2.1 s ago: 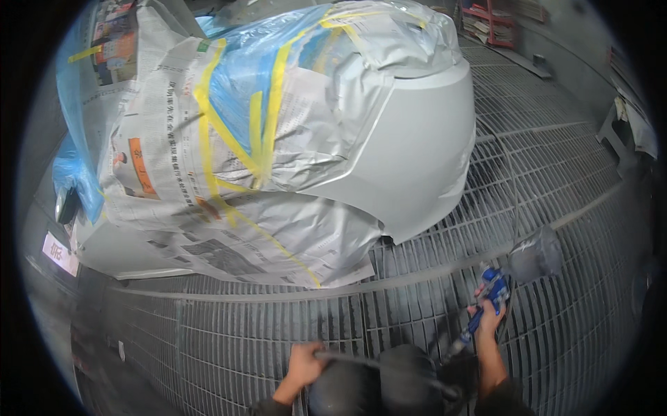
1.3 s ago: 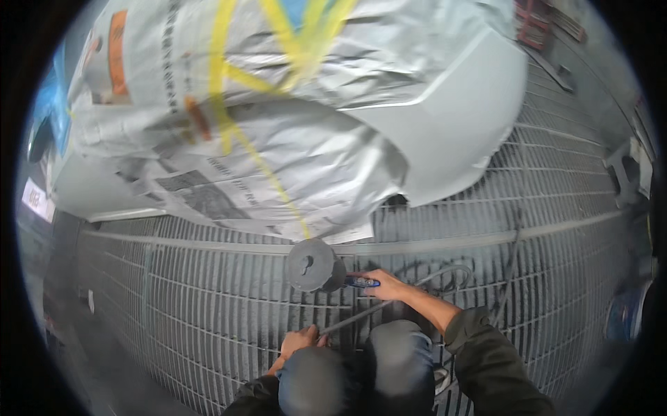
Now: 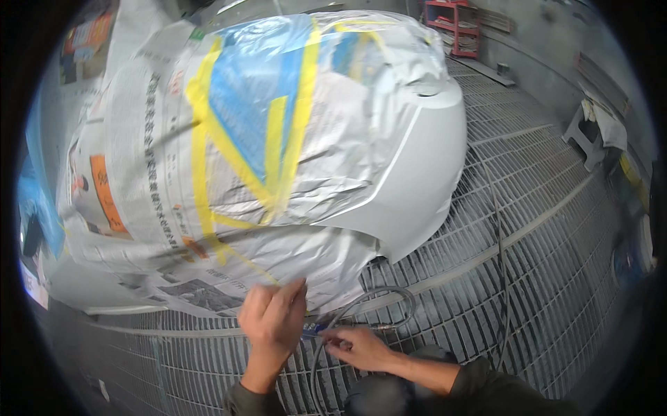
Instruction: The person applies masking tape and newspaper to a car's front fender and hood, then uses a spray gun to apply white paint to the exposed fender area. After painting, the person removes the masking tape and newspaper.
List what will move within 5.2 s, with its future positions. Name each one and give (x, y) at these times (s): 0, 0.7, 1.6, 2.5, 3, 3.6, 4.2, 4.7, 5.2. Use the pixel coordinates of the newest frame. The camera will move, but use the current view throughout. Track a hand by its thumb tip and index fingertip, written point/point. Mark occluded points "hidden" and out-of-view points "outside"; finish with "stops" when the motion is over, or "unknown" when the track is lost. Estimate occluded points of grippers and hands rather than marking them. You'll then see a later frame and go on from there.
paint-covered masking newspaper with yellow tape edge: (370, 151) (370, 151) (352, 142) (345, 145) stops
left hand: (298, 293)/(298, 284) (335, 203)/(340, 192) (329, 204)/(336, 195) (344, 199)/(344, 198) (342, 201)/(336, 200) (349, 202)/(340, 201) (345, 200)/(336, 202) (343, 208)/(336, 200) (348, 199)/(339, 202)
right hand: (328, 348)/(321, 334) (348, 364)/(342, 354) (346, 379)/(336, 372) (341, 389)/(332, 382) (342, 391)/(333, 382) (341, 392)/(332, 384) (339, 393)/(330, 385) (336, 395)/(328, 389) (337, 395)/(336, 391)

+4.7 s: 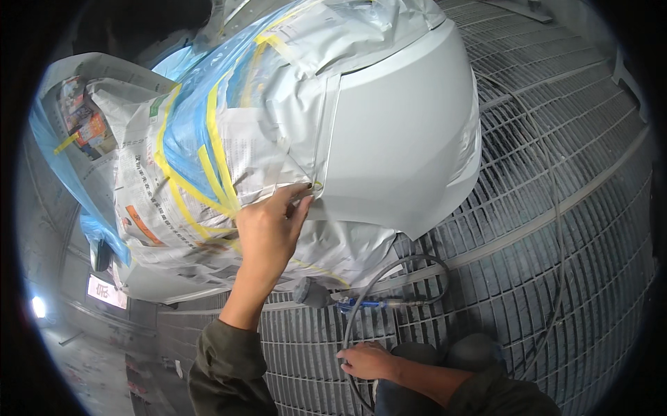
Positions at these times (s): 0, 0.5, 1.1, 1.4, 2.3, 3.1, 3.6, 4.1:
left hand: (310, 199)/(302, 192) (315, 190)/(306, 193) (292, 183)/(285, 185) (287, 183)/(281, 187) (315, 186)/(309, 185) (316, 187)/(313, 191) (302, 193)/(299, 193) (285, 204)/(281, 203)

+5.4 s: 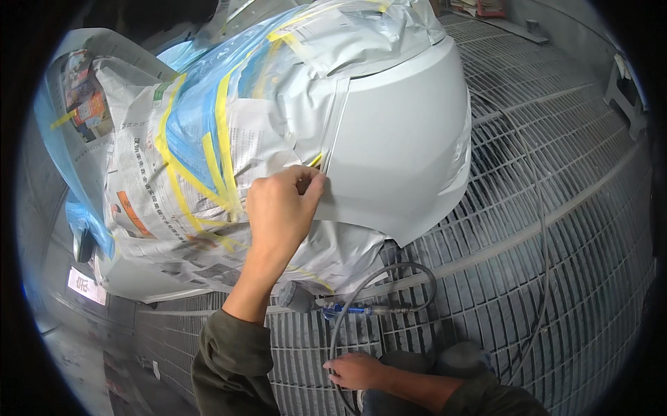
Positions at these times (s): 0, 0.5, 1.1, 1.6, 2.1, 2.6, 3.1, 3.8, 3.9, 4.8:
paint-covered masking newspaper with yellow tape edge: (307, 129) (295, 130) (300, 122) (297, 120) (293, 123) (296, 115) (294, 112) (308, 97) (312, 94) (297, 115)
left hand: (321, 176)/(311, 179) (248, 110)/(240, 119) (310, 168)/(304, 161) (305, 164)/(296, 169) (290, 160)/(279, 156) (305, 146)/(293, 146) (295, 143)/(283, 138) (320, 122)/(303, 120) (323, 116)/(307, 117) (309, 147)/(307, 148)
right hand: (331, 376)/(327, 368) (332, 375)/(333, 370) (332, 378)/(326, 371) (332, 378)/(327, 369) (333, 378)/(327, 368) (334, 377)/(328, 368) (335, 377)/(332, 368) (337, 372)/(332, 364) (338, 368)/(334, 360) (333, 142)/(335, 136)

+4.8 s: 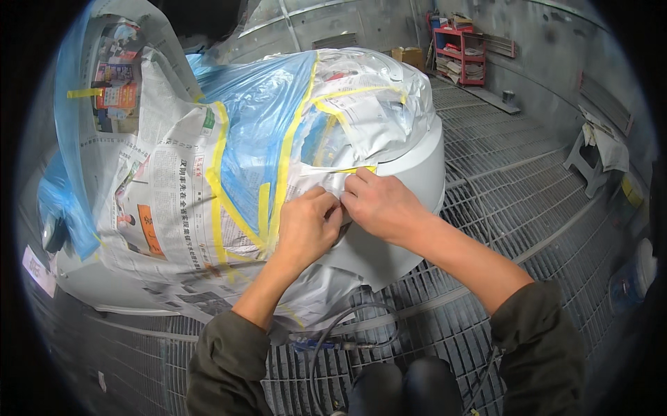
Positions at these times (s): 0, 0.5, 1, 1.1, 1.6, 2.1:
left hand: (337, 210)/(335, 210) (341, 209)/(339, 206) (350, 210)/(344, 198) (354, 211)/(345, 200) (354, 201)/(349, 199) (351, 196)/(347, 195)
right hand: (356, 209)/(358, 204) (353, 199)/(351, 195) (376, 193)/(368, 190) (376, 191)/(368, 188) (374, 195)/(371, 192) (361, 192)/(364, 190)

